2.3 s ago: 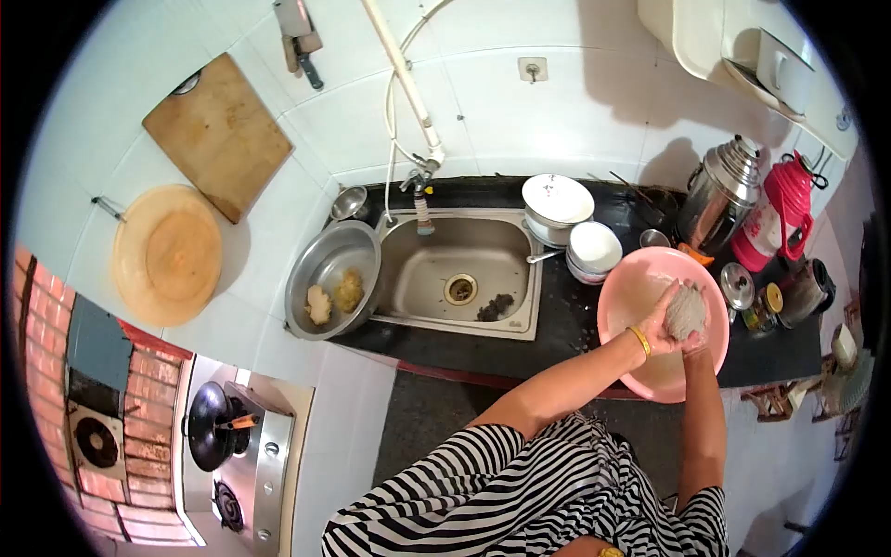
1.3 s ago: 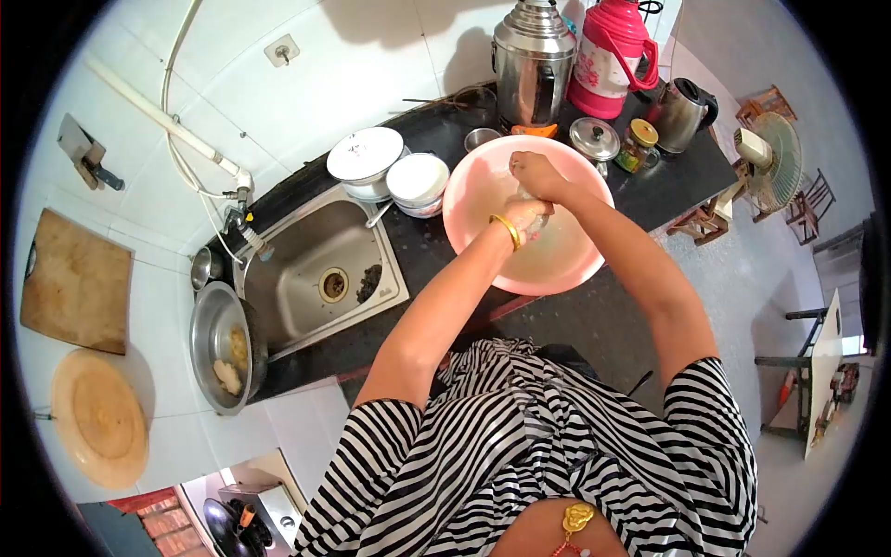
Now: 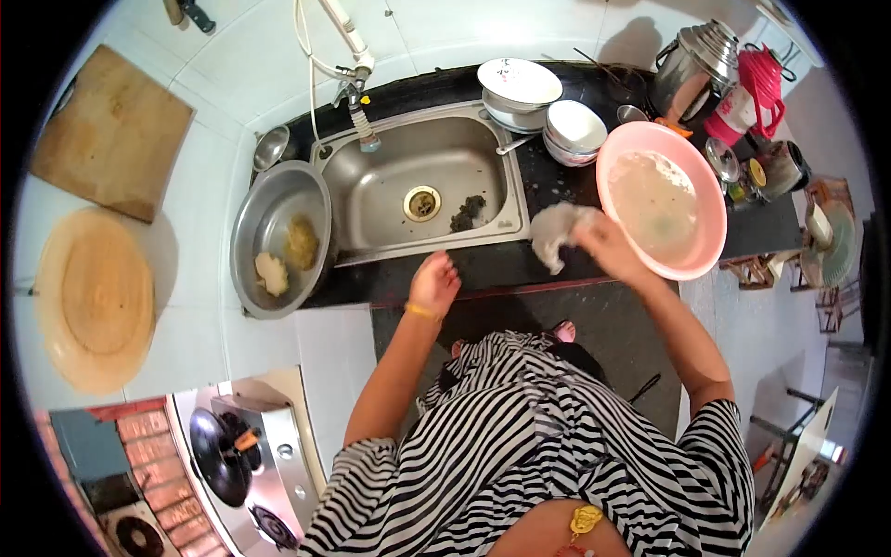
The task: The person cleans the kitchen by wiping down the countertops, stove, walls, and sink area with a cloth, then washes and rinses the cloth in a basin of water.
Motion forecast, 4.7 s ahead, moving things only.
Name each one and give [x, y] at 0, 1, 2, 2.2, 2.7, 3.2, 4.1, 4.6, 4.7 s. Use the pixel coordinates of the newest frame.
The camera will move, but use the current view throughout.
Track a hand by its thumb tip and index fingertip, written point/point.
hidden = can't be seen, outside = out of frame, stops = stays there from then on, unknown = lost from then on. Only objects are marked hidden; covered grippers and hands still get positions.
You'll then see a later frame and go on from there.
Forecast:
grey cleaning cloth: [555, 231] [538, 226] [388, 292] [443, 285] [387, 274] [357, 278] [514, 514] outside outside
large steel basin: [283, 238] [283, 238] [282, 242] [281, 242] [286, 241] [287, 243] [546, 427] outside outside
pickled vegetable piece with pale cut side: [271, 273] [271, 273] [271, 273] [270, 274] [275, 273] [272, 272] [492, 397] [607, 551] outside
left hand: [443, 255]/[441, 251] [314, 333]/[330, 329] [288, 298]/[289, 300] [289, 299]/[292, 300] [249, 299]/[247, 301] [253, 284]/[246, 276] [457, 378]/[469, 351] [623, 525]/[639, 520] [631, 544]/[645, 541]
right hand: [575, 229]/[569, 227] [553, 224]/[570, 223] [399, 288]/[394, 279] [458, 279]/[451, 265] [380, 246]/[384, 246] [335, 246]/[344, 246] [545, 504]/[547, 490] outside outside

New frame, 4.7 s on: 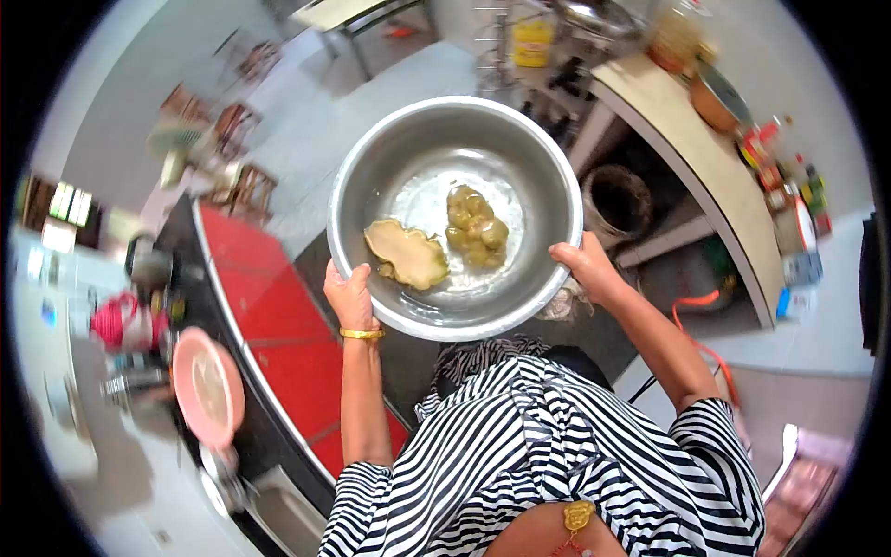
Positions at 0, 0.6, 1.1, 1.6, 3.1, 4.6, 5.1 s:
grey cleaning cloth: [565, 299] [667, 276] [717, 246] [701, 205] [711, 182] [742, 210] [714, 151]
large steel basin: [455, 219] [639, 164] [696, 158] [677, 131] [662, 89] stops
pickled vegetable piece with pale cut side: [405, 253] [598, 156] [670, 146] [654, 118] [644, 81] stops
left hand: [364, 265]/[353, 249] [561, 132]/[559, 120] [640, 125]/[639, 116] [628, 99]/[627, 92] [639, 73]/[646, 68] [569, 144]/[563, 136] [559, 162]/[559, 160]
right hand: [557, 251]/[547, 248] [686, 236]/[678, 238] [728, 216]/[722, 218] [711, 179]/[705, 182] [717, 160]/[707, 165] [740, 220]/[751, 213] [707, 144]/[709, 141]

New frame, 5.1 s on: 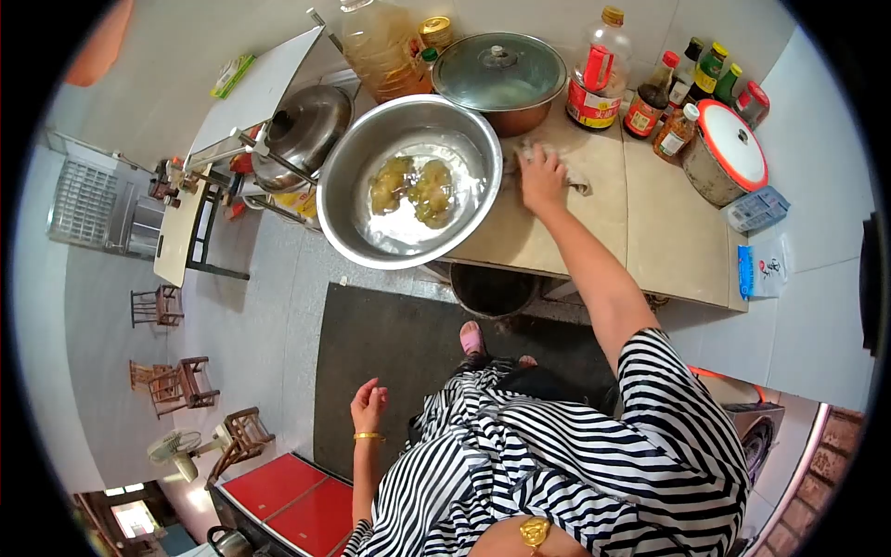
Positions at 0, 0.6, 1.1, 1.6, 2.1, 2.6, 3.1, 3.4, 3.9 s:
grey cleaning cloth: [543, 164] [644, 190] [563, 210] [713, 266] [612, 180] [456, 317] [388, 547] outside outside
left hand: [375, 388]/[376, 380] [389, 424]/[389, 421] [406, 393]/[406, 387] [406, 403]/[405, 399] [422, 454]/[419, 447] [447, 494]/[441, 487] outside outside outside
right hand: [527, 167]/[528, 156] [622, 189]/[627, 167] [556, 244]/[543, 224] [699, 270]/[710, 252] [590, 184]/[589, 167] [448, 329]/[435, 319] [367, 539]/[372, 549] outside outside

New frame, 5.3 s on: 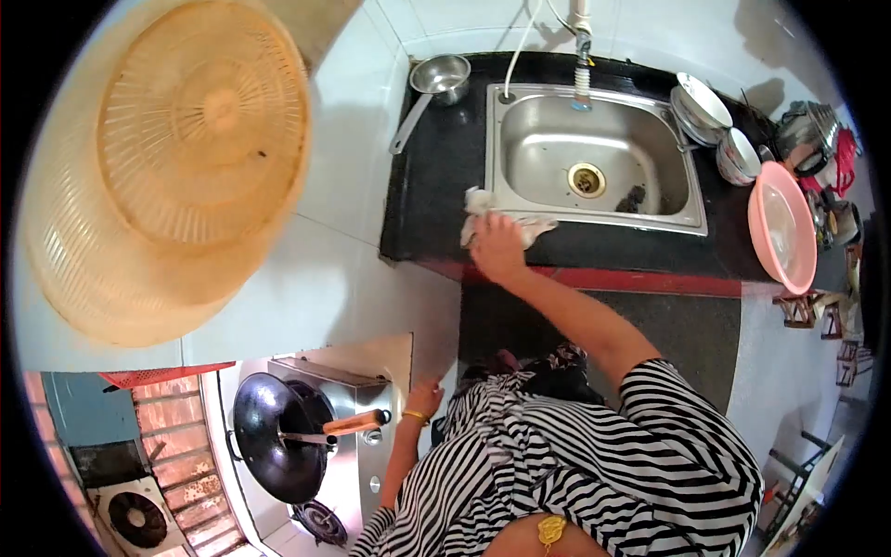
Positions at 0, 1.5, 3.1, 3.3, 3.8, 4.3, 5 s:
grey cleaning cloth: [497, 223] outside [455, 137] [449, 187] [519, 235] [492, 93] [496, 190]
long-handled steel ladle: [436, 85] [439, 94] [419, 120] [420, 109] [430, 127] [429, 120] [429, 120]
left hand: [442, 391]/[441, 377] [452, 160]/[440, 158] [445, 221]/[431, 216] [441, 190]/[427, 180] [445, 187]/[438, 183] [411, 207]/[400, 202] [460, 240]/[448, 216]
right hand: [479, 244]/[482, 222] outside [413, 174]/[404, 154] [417, 221]/[415, 216] [514, 245]/[511, 230] [485, 104]/[485, 87] [486, 210]/[482, 193]

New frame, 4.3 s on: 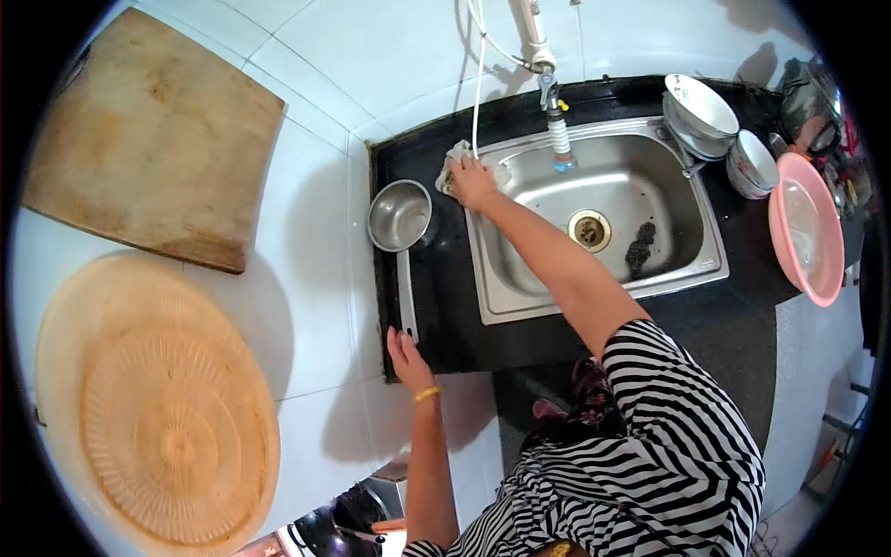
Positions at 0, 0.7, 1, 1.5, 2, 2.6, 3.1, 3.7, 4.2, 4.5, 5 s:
grey cleaning cloth: [461, 170] [487, 296] [587, 306] [716, 244] [597, 80] [701, 58] [740, 77] [708, 48] [741, 52] [694, 4] outside
left hand: [403, 336]/[392, 328] [457, 373]/[438, 352] [488, 346]/[478, 323] [496, 306]/[487, 282] [511, 300]/[497, 270] [510, 298]/[497, 269] [512, 295]/[495, 270] [531, 314]/[545, 284] [516, 295]/[501, 268] [511, 299]/[499, 269] [509, 300]/[497, 271]
right hand: [456, 185]/[452, 164] [481, 320]/[473, 303] [574, 321]/[568, 305] [697, 244]/[702, 228] [597, 71]/[608, 73] [690, 45]/[703, 56] [737, 66]/[743, 71] [693, 35]/[709, 39] [735, 36]/[746, 41] outside [572, 3]/outside

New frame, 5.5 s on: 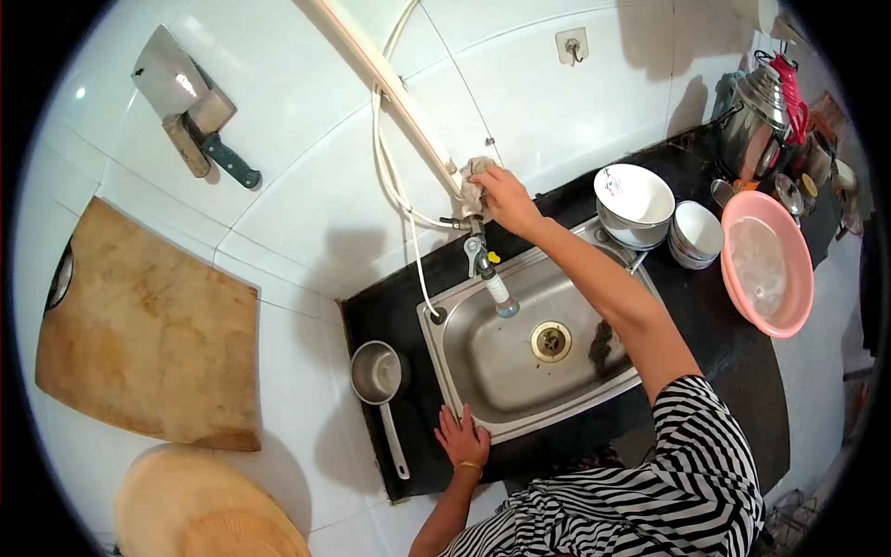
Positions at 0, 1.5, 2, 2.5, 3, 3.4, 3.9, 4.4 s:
grey cleaning cloth: [476, 185] [385, 109] [319, 96] [380, 206] [357, 302] [475, 151] [507, 227] [477, 280]
right hand: [489, 195]/[474, 178] [357, 139]/[355, 123] [307, 110]/[294, 95] [373, 216]/[370, 203] [362, 303]/[362, 284] [491, 159]/[492, 132] [512, 240]/[506, 223] [485, 293]/[477, 279]

